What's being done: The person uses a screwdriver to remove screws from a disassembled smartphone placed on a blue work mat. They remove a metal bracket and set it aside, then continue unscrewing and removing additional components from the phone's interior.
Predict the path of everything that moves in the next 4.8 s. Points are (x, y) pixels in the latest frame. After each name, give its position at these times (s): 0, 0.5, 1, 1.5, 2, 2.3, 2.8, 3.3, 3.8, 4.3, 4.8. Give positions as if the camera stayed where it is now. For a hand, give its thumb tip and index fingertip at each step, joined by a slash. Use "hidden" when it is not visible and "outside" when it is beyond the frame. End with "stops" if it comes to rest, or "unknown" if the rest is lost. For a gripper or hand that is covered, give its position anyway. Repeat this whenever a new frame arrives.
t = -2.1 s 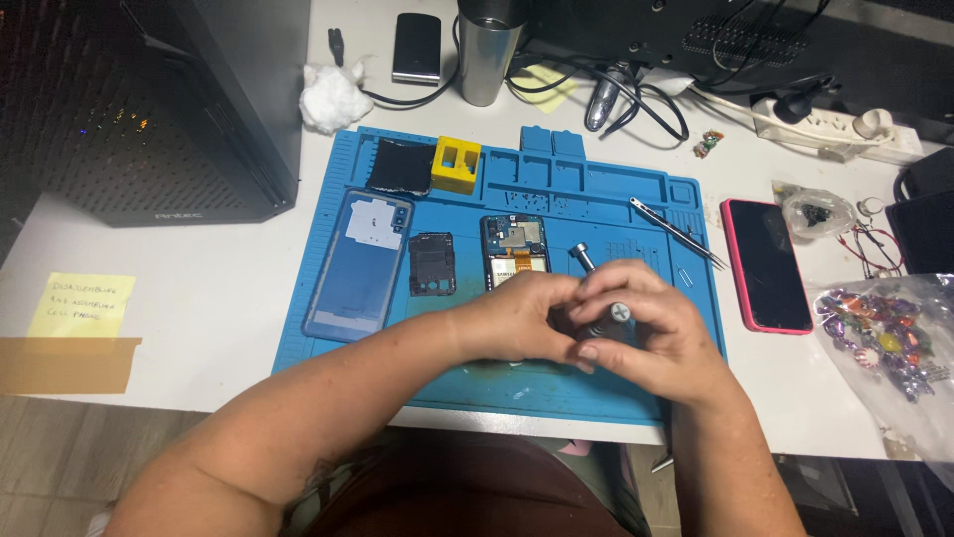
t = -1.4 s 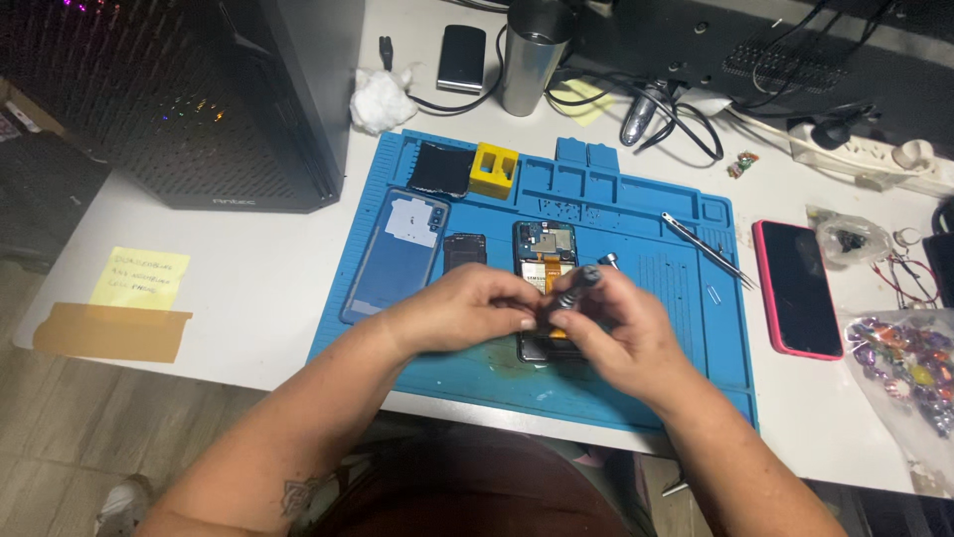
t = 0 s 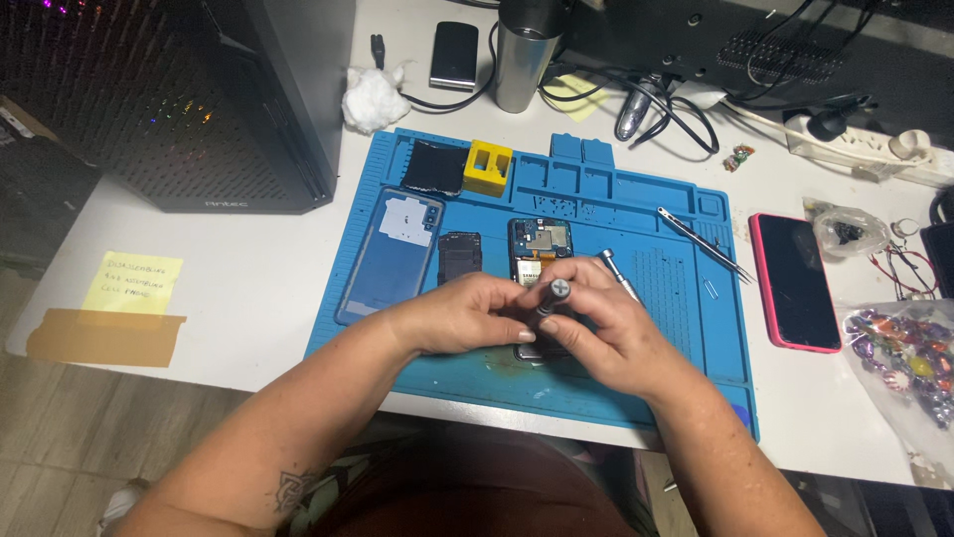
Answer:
dark gray precision screwdriver: (550, 300) (544, 290) (563, 295) (550, 298) (551, 296) (553, 301) (563, 304) (558, 306) (543, 333) (554, 316) (562, 322)
left hand: (526, 333)/(546, 319) (528, 337)/(531, 313) (534, 337)/(539, 319) (539, 340)/(536, 327) (531, 339)/(540, 325) (527, 340)/(534, 328) (529, 341)/(536, 334) (518, 338)/(534, 331) (519, 349)/(530, 340) (533, 355)/(532, 333) (531, 354)/(531, 333)
right hand: (539, 319)/(530, 308) (536, 318)/(549, 282) (527, 322)/(528, 291) (537, 315)/(526, 260) (541, 320)/(529, 259) (530, 330)/(530, 261) (533, 333)/(528, 286) (530, 338)/(534, 309) (518, 356)/(514, 331) (525, 352)/(525, 318) (529, 351)/(528, 316)

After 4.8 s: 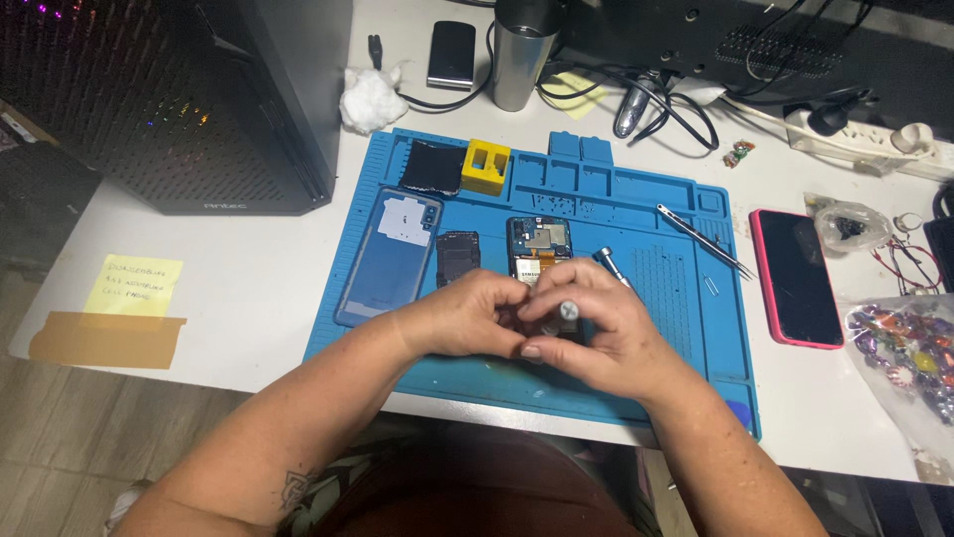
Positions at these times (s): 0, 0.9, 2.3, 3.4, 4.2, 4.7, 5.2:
dark gray precision screwdriver: (559, 319) (566, 300) (548, 318) (553, 325) (552, 309) (574, 296) (575, 298)
left hand: (529, 352)/(529, 331) (529, 349)/(541, 332) (523, 348)/(535, 340) (537, 357)/(537, 339) (526, 356)/(537, 330) (527, 329)/(547, 324) (528, 327)/(549, 327)
right hand: (526, 348)/(524, 313) (537, 330)/(539, 284) (525, 337)/(519, 310) (519, 351)/(519, 314) (533, 333)/(530, 288) (553, 322)/(562, 291) (552, 319)/(561, 292)

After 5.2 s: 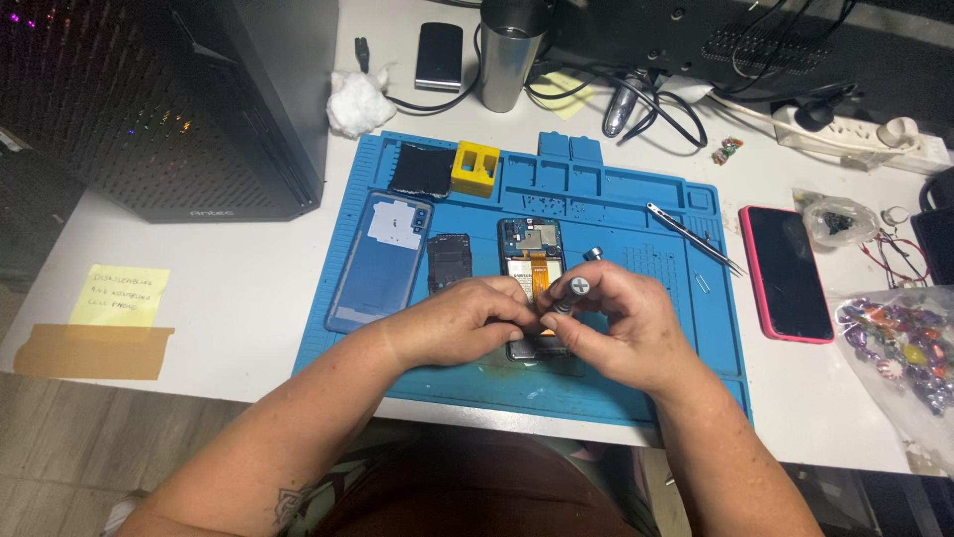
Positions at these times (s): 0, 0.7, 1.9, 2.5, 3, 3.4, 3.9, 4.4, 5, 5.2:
dark gray precision screwdriver: (568, 298) (566, 304) (566, 302) (569, 307) (603, 268) (611, 267) (574, 288) stops
opened smartphone with exposed battery: (534, 283) (532, 273) (533, 264) (531, 260) (539, 287) stops
thin metal pry tool: hidden hidden hidden hidden hidden hidden hidden (617, 336) (600, 373) (567, 382)
left hand: (521, 329)/(543, 328) (535, 320)/(545, 311) (553, 335)/(553, 317) (552, 340)/(556, 305) (535, 338)/(536, 323) (524, 363)/(520, 343) (533, 358)/(518, 356) (548, 358)/(534, 351) (532, 357)/(525, 351) (508, 363)/(525, 327)
right hand: (545, 320)/(554, 293) (563, 324)/(543, 281) (552, 327)/(550, 284) (548, 329)/(540, 280) (570, 291)/(577, 260) (597, 264)/(612, 224) (609, 356)/(609, 326) (621, 348)/(617, 321) (597, 372)/(611, 368) (572, 394)/(580, 392)

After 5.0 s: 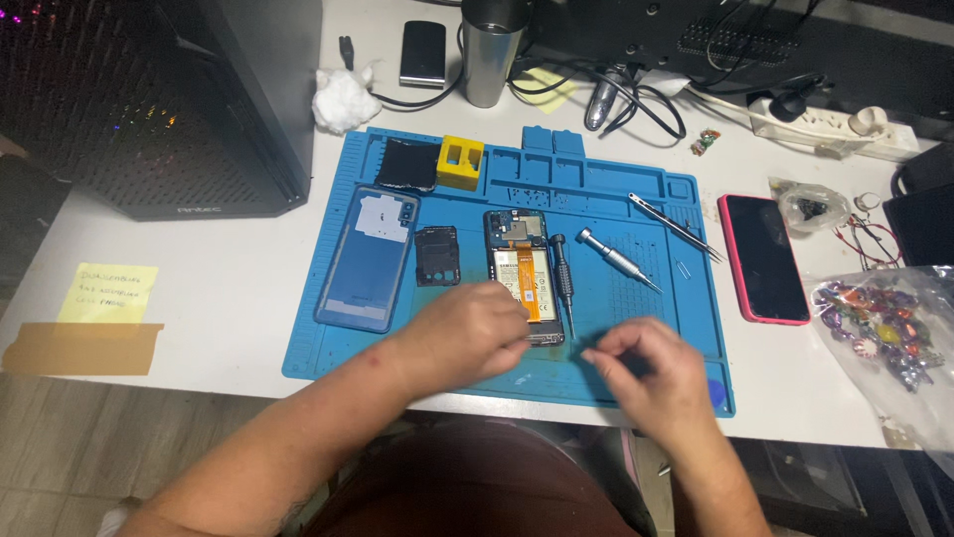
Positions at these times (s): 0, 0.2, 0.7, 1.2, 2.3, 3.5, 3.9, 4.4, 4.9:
opened smartphone with exposed battery: (523, 277) (523, 279) (522, 278) (527, 283) (543, 281) (538, 284) stops
thin metal pry tool: (590, 358) (558, 368) (537, 362) (548, 360) (604, 331) (604, 335) (595, 338) (601, 332) (596, 340)
left hand: (524, 344)/(516, 339) (500, 350)/(516, 316) (499, 339)/(511, 325) (492, 329)/(542, 315) (544, 342)/(586, 277) (549, 343)/(588, 280) (551, 345)/(593, 283) (549, 344)/(601, 288) (552, 359)/(604, 305)
right hand: (588, 358)/(601, 353) (563, 379)/(571, 377) (538, 381)/(544, 382) (551, 373)/(558, 375) (604, 328)/(608, 310) (601, 330)/(605, 315) (591, 332)/(603, 314) (602, 320)/(617, 310) (595, 327)/(613, 319)

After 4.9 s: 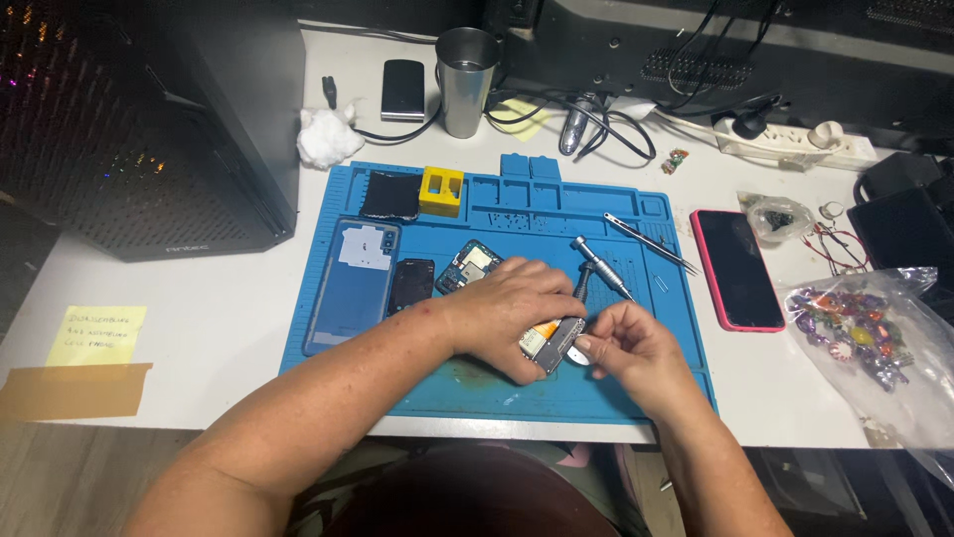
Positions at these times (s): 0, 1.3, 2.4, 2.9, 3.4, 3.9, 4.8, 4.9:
silver precision screwdriver: (604, 270) (604, 270) (599, 264) (601, 342) (582, 349) (575, 346) (562, 333) (567, 334)
opened smartphone with exposed battery: (514, 306) (508, 304) (505, 307) (501, 306) (501, 306) (501, 305) (494, 299) (494, 299)
thin metal pry tool: (578, 354) (561, 360) (557, 365) (557, 365) (557, 365) (557, 365) hidden hidden
left hand: (535, 375)/(582, 319) (547, 375)/(567, 342) (526, 373)/(565, 316) (522, 370)/(560, 324) (522, 369)/(562, 325) (522, 366)/(562, 321) (565, 369)/(570, 339) (561, 360)/(581, 347)
right hand: (577, 341)/(593, 333) (569, 366)/(575, 358) (601, 280)/(609, 259) (586, 354)/(592, 330) (563, 362)/(565, 340) (556, 360)/(552, 337) (542, 358)/(551, 348) (544, 355)/(547, 352)

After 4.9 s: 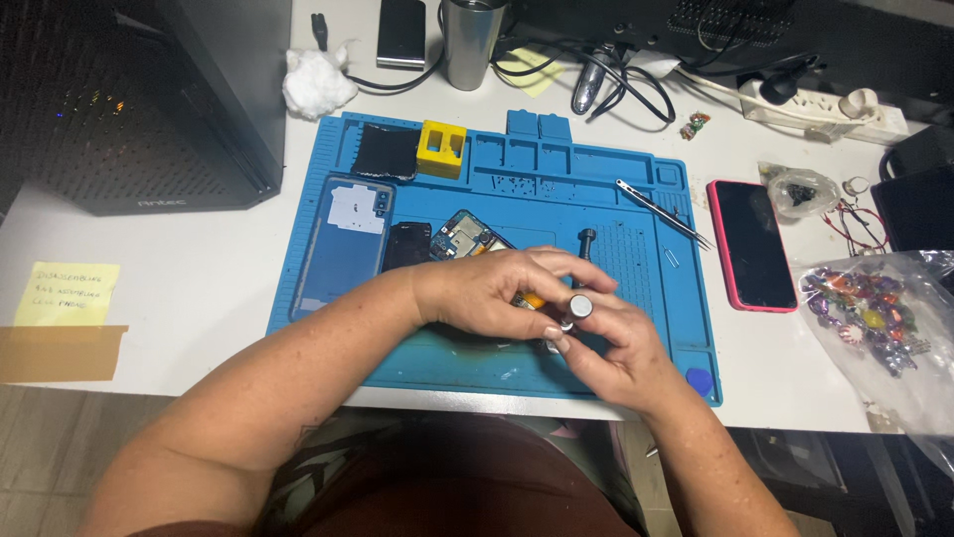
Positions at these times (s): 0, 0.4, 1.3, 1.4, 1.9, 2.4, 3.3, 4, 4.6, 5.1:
silver precision screwdriver: (572, 313) (574, 313) (566, 306) (568, 300) (571, 311) (562, 304) (541, 239) (528, 319) stops
left hand: (566, 342)/(588, 327) (577, 361)/(564, 317) (568, 340)/(567, 319) (572, 346)/(558, 312) (569, 349)/(564, 321) (570, 350)/(559, 319) (557, 269)/(565, 271) (519, 347)/(558, 287) (527, 344)/(564, 287) (528, 341)/(564, 292)
right hand: (546, 335)/(549, 331) (543, 343)/(559, 329) (544, 342)/(552, 327) (543, 341)/(556, 320) (543, 342)/(558, 327) (539, 343)/(550, 329) (549, 355)/(554, 337) (553, 352)/(556, 349) (559, 354)/(568, 357) (567, 354)/(570, 358)

